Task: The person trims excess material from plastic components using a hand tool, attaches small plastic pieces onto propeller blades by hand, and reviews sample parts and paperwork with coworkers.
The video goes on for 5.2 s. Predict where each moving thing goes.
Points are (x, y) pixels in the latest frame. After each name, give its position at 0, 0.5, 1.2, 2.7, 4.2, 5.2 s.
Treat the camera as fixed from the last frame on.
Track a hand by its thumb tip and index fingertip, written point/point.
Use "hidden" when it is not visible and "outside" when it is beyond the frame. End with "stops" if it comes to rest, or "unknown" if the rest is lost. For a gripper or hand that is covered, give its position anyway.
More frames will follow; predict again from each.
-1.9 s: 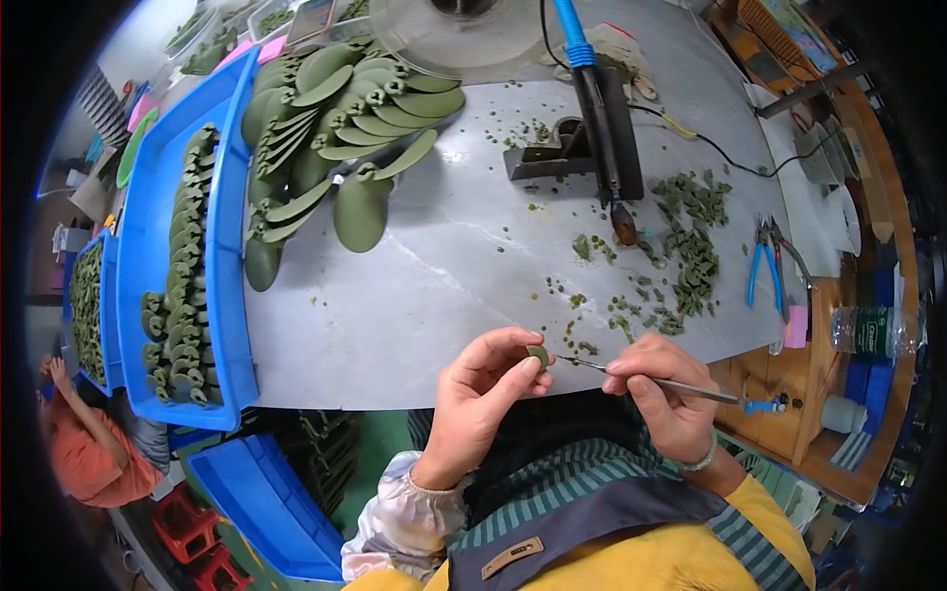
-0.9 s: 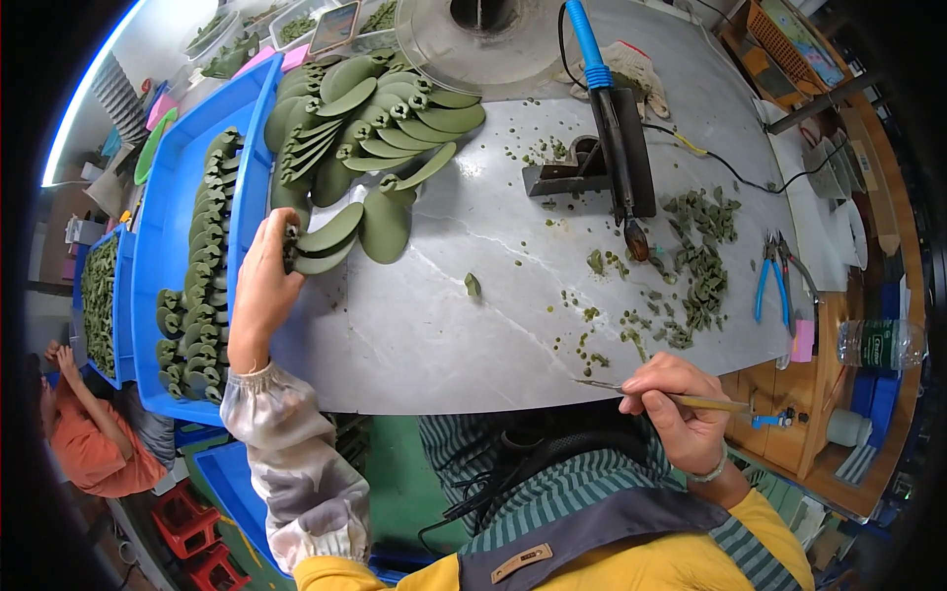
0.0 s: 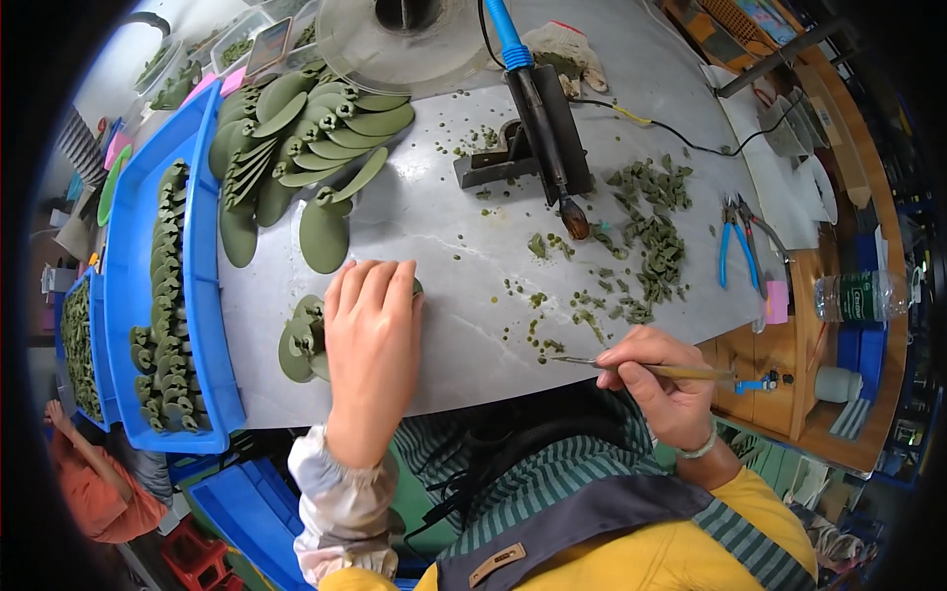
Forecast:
metal tweezers: (645, 369) (651, 344) (636, 363) (690, 246) (668, 214) (649, 284)
green plastic propeller: (299, 349) (299, 349) (299, 349) (477, 369) (536, 294) (539, 292)
small green plastic piece: (417, 288) (493, 319) (525, 346) (597, 241) (575, 224) (545, 282)
left hand: (415, 298)/(413, 261) (491, 336)/(493, 307) (510, 352)/(517, 330) (423, 379)/(405, 335) (492, 306)/(475, 279) (490, 310)/(473, 280)
right hand: (623, 366)/(605, 355) (643, 341)/(617, 329) (598, 357)/(584, 349) (674, 231)/(653, 238) (640, 206)/(624, 216) (609, 276)/(605, 278)

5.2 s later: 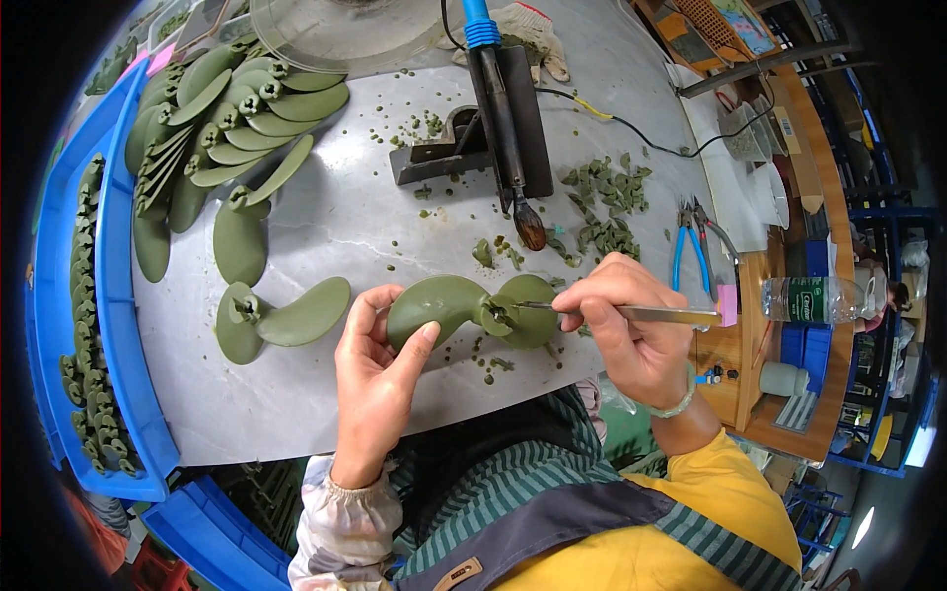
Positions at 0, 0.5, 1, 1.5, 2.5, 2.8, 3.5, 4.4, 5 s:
metal tweezers: (621, 312) (627, 348) (548, 426) (531, 437) (569, 435) (527, 476) (617, 305) (564, 394) (600, 421)
green plastic propeller: (488, 312) (460, 365) (443, 394) (439, 401) hidden (64, 312) hidden hidden hidden
small green plastic piece: (500, 307) (470, 377) (442, 413) (443, 422) hidden hidden hidden hidden hidden
small green plastic piece: hidden hidden hidden hidden hidden hidden hidden (504, 419) (467, 397)
left hand: (431, 329)/(409, 293) (398, 387)/(363, 357) (377, 412)/(334, 375) (380, 421)/(329, 382) unknown
right hand: (576, 302)/(570, 303) (621, 348)/(598, 335) (540, 437)/(536, 417) (531, 450)/(527, 436) (580, 455)/(564, 437) (521, 483)/(510, 471) (595, 299)/(607, 294) (524, 432)/(536, 412) (564, 421)/(554, 413)

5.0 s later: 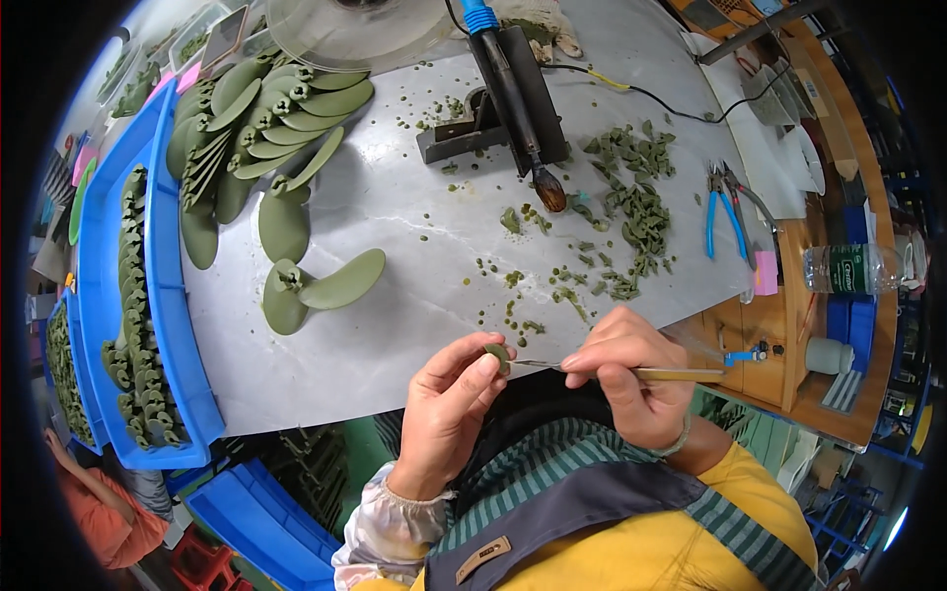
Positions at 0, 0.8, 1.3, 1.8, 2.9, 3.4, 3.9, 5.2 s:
metal tweezers: (621, 372) (619, 374) (659, 292) (656, 188) (646, 175) (651, 226) (624, 246) (558, 356)
green plastic propeller: (297, 287) (297, 287) (348, 297) (488, 301) hidden (508, 280) hidden (450, 339)
small green plastic piece: (497, 356) (497, 358) (557, 275) (556, 199) (548, 194) (533, 240) (509, 263) (452, 363)
left hand: (488, 362)/(497, 336) (373, 365)/(339, 320) (304, 334)/(280, 305) (433, 313)/(419, 279) unknown
right hand: (585, 372)/(574, 364) (596, 370)/(575, 365) (676, 279)/(640, 281) (620, 179)/(612, 192) (607, 166)/(600, 181) (606, 217)/(598, 233) (575, 256)/(574, 251) (556, 392)/(543, 364)

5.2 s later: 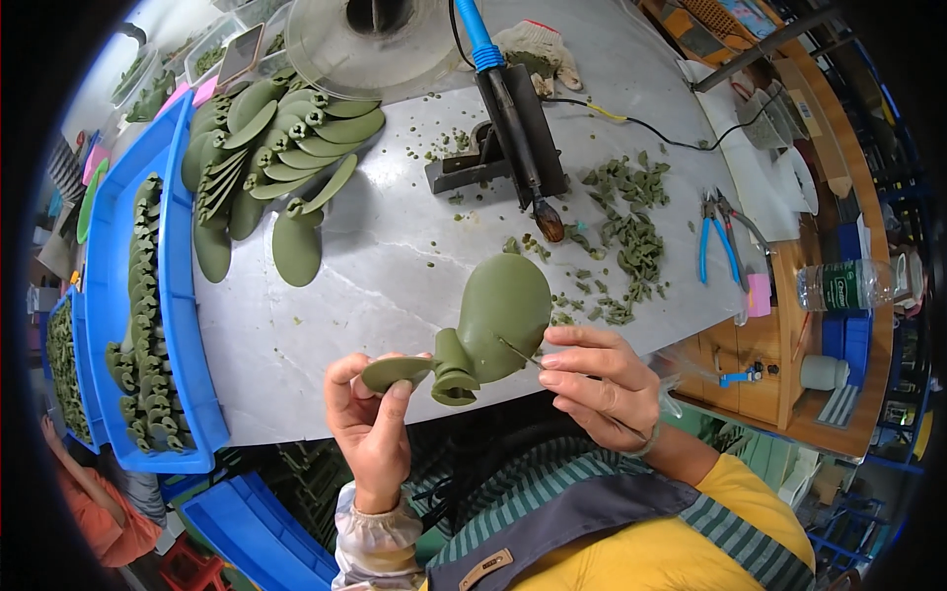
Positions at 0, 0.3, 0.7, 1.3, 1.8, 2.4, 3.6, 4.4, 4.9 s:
metal tweezers: (555, 375) (613, 413) (560, 399) (703, 353) (694, 289) (682, 239) stops
green plastic propeller: (454, 359) (441, 373) (91, 311) (118, 338) hidden hidden hidden hidden hidden
green plastic propeller: (299, 214) (299, 214) (299, 214) (299, 214) (299, 214) (318, 209) (258, 193) stops
green plastic propeller: (247, 208) (247, 208) (247, 208) (247, 208) (247, 208) (247, 208) (248, 194) (320, 249) (271, 239)
left hand: (401, 387)/(368, 354) (389, 397)/(356, 368) (79, 344)/(72, 336) (92, 319)/(87, 303) (112, 362)/(102, 331) (328, 260)/(296, 217) (271, 212)/(243, 168) (325, 269)/(337, 246) (263, 257)/(237, 196)
right hand: (553, 409)/(541, 382) (570, 401)/(560, 379) (575, 416)/(561, 394) (672, 321)/(662, 301) (661, 263)/(659, 237) (616, 277)/(615, 257) unknown

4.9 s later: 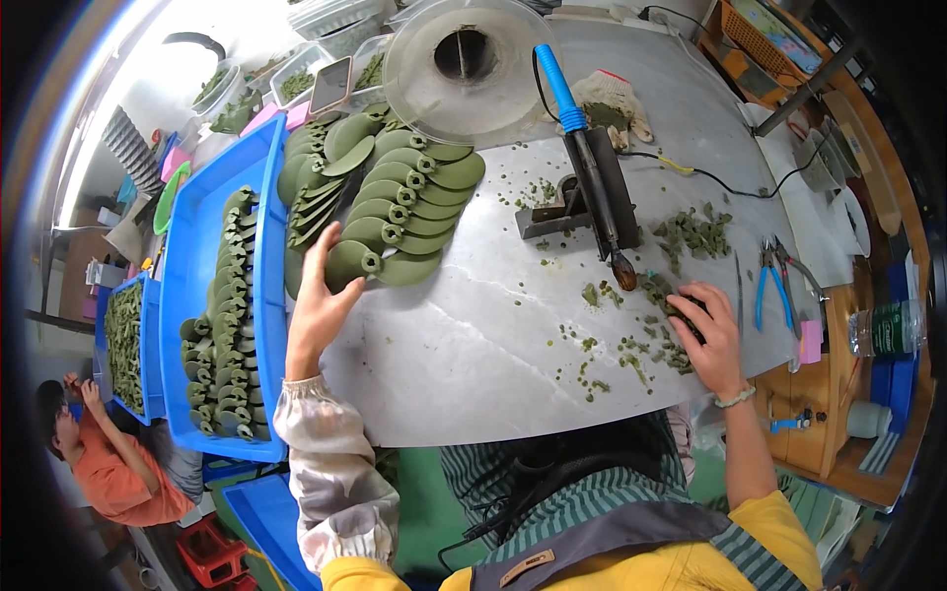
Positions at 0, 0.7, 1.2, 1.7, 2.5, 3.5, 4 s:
green plastic propeller: (391, 236) (428, 257) (446, 334) (486, 355) (503, 355) (532, 353) (548, 360)
green plastic propeller: (370, 264) (372, 284) (393, 361) (451, 386) (502, 387) (530, 393) (542, 398)
small green plastic piece: hidden hidden hidden hidden (685, 309) (643, 280) (626, 277)
left hand: (360, 279)/(337, 221) (339, 299)/(328, 270) (362, 371)/(349, 340) (417, 395)/(402, 360) (470, 406)/(441, 356) (493, 417)/(455, 366) (501, 423)/(467, 371)
right hand: (679, 320)/(678, 304) (671, 320)/(671, 298) (692, 292)/(692, 277) (676, 269)/(679, 258) (695, 314)/(690, 298) (657, 292)/(657, 275) (640, 289)/(642, 273)

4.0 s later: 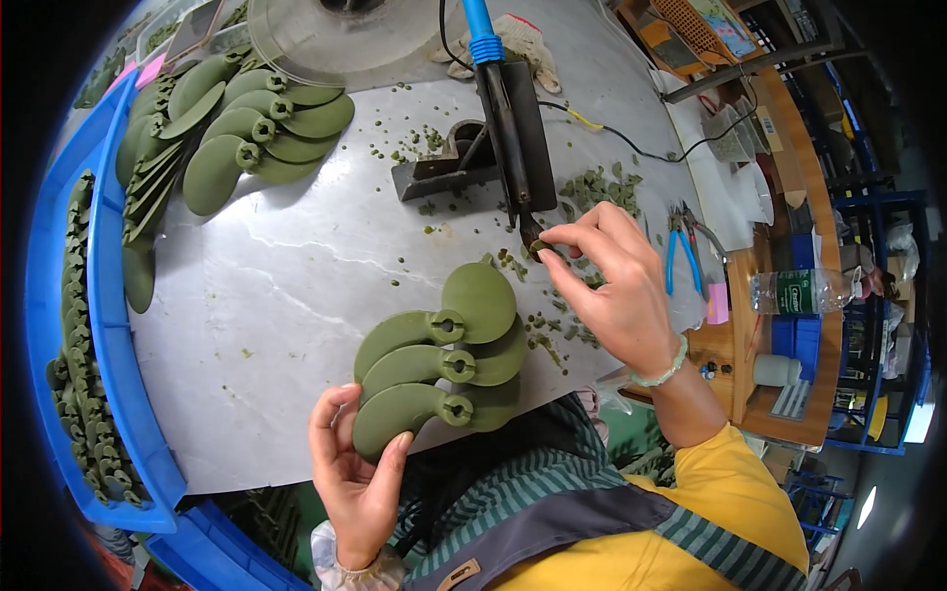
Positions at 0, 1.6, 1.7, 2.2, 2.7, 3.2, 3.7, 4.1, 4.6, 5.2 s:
green plastic propeller: (457, 365) (477, 365) (478, 365) (484, 371) (428, 386) (396, 380) (391, 372) (383, 378) (394, 361) (414, 349)
green plastic propeller: (453, 409) (469, 408) (470, 408) (474, 413) (428, 428) (401, 426) (398, 420) (391, 422) (403, 408) (422, 397)
small green plastic piece: (539, 247) (509, 292) (504, 297) (482, 321) (416, 332) (376, 330) (373, 320) (364, 324) (374, 307) (393, 296)
small green plastic piece: hidden hidden hidden hidden hidden hidden hidden (569, 274) (584, 273) (549, 249)
left hand: (403, 440)/(348, 382) (414, 442)/(360, 387) (414, 443)/(361, 388) (418, 446)/(368, 393) (383, 459)/(318, 404) (370, 458)/(305, 407) (368, 453)/(306, 404) (364, 453)/(301, 403) (370, 446)/(304, 397) (384, 437)/(315, 389)
right hand: (556, 260)/(560, 242) (535, 296)/(530, 272) (532, 304)/(524, 280) (501, 331)/(500, 307) (607, 283)/(607, 273) (600, 287)/(597, 271) (586, 293)/(583, 275) (572, 284)/(582, 276) (592, 281)/(588, 267) (565, 262)/(571, 243)

